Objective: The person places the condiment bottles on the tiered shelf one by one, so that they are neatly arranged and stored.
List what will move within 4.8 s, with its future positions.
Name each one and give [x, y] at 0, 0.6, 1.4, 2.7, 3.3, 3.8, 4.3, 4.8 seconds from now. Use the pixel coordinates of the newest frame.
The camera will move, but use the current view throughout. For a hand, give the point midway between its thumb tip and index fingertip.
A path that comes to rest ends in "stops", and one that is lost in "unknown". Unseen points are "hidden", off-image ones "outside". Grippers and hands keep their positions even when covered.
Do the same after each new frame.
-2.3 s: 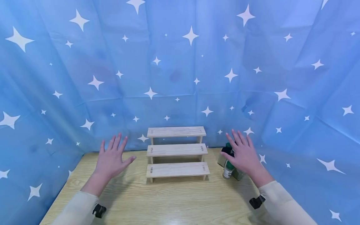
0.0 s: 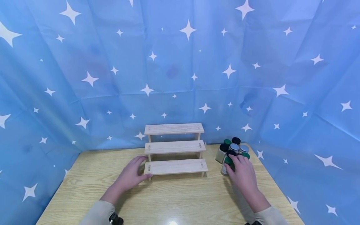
small green-capped spice bottle: [226, 166] [226, 166] [224, 163] [201, 139] [187, 125] [171, 120] [159, 119] [156, 121]
right hand: [232, 160] [231, 161] [229, 158] [206, 132] [191, 118] [176, 111] [163, 112] [157, 114]

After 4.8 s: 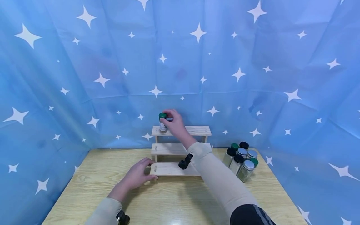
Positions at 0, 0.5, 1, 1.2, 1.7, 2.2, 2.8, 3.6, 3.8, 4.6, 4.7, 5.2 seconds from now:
right hand: [165, 115] [166, 116] [175, 119] [182, 123] [198, 134] [215, 145] [236, 153] [249, 162] [250, 163] [250, 164] stops

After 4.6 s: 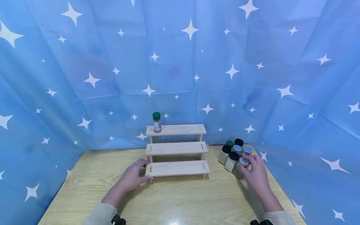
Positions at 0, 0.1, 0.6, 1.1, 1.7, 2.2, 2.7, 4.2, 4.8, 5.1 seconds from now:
silver-lidded glass jar of green herbs: [241, 167] [241, 168] [239, 170] [236, 169] [225, 158] [214, 148] [201, 139] [177, 122] stops
right hand: [245, 161] [245, 161] [243, 163] [239, 162] [229, 151] [217, 140] [204, 130] [178, 112] stops

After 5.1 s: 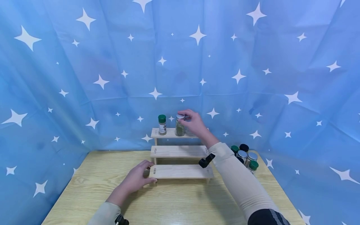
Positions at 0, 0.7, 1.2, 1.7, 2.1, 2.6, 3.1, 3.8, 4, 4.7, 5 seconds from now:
small green-capped spice bottle: [253, 167] [253, 167] [253, 167] [253, 167] [253, 167] [253, 167] [253, 167] [253, 170] [251, 172] [251, 161] [246, 155]
right hand: [183, 116] [200, 125] [217, 137] [235, 145] [246, 150] [254, 156] [256, 161] [256, 164] [256, 164] [256, 151] [251, 146]

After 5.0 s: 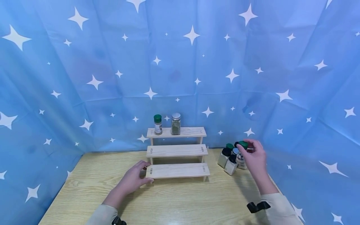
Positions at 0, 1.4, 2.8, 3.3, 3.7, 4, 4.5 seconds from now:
small green-capped spice bottle: [241, 151] [208, 128] [192, 125] stops
right hand: [245, 143] [212, 120] [195, 117] [196, 118] [202, 122] [214, 132] [231, 143]

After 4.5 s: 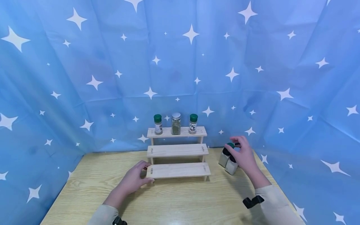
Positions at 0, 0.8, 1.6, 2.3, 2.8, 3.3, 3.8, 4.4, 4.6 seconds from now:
black-lidded glass jar of white powder: [232, 165] [232, 165] [232, 164] [230, 163] [223, 156] [213, 150] [199, 144] [180, 142] [174, 143]
right hand: [232, 142] [237, 156] [237, 157] [234, 154] [227, 147] [216, 141] [202, 135] [182, 134] [176, 135]

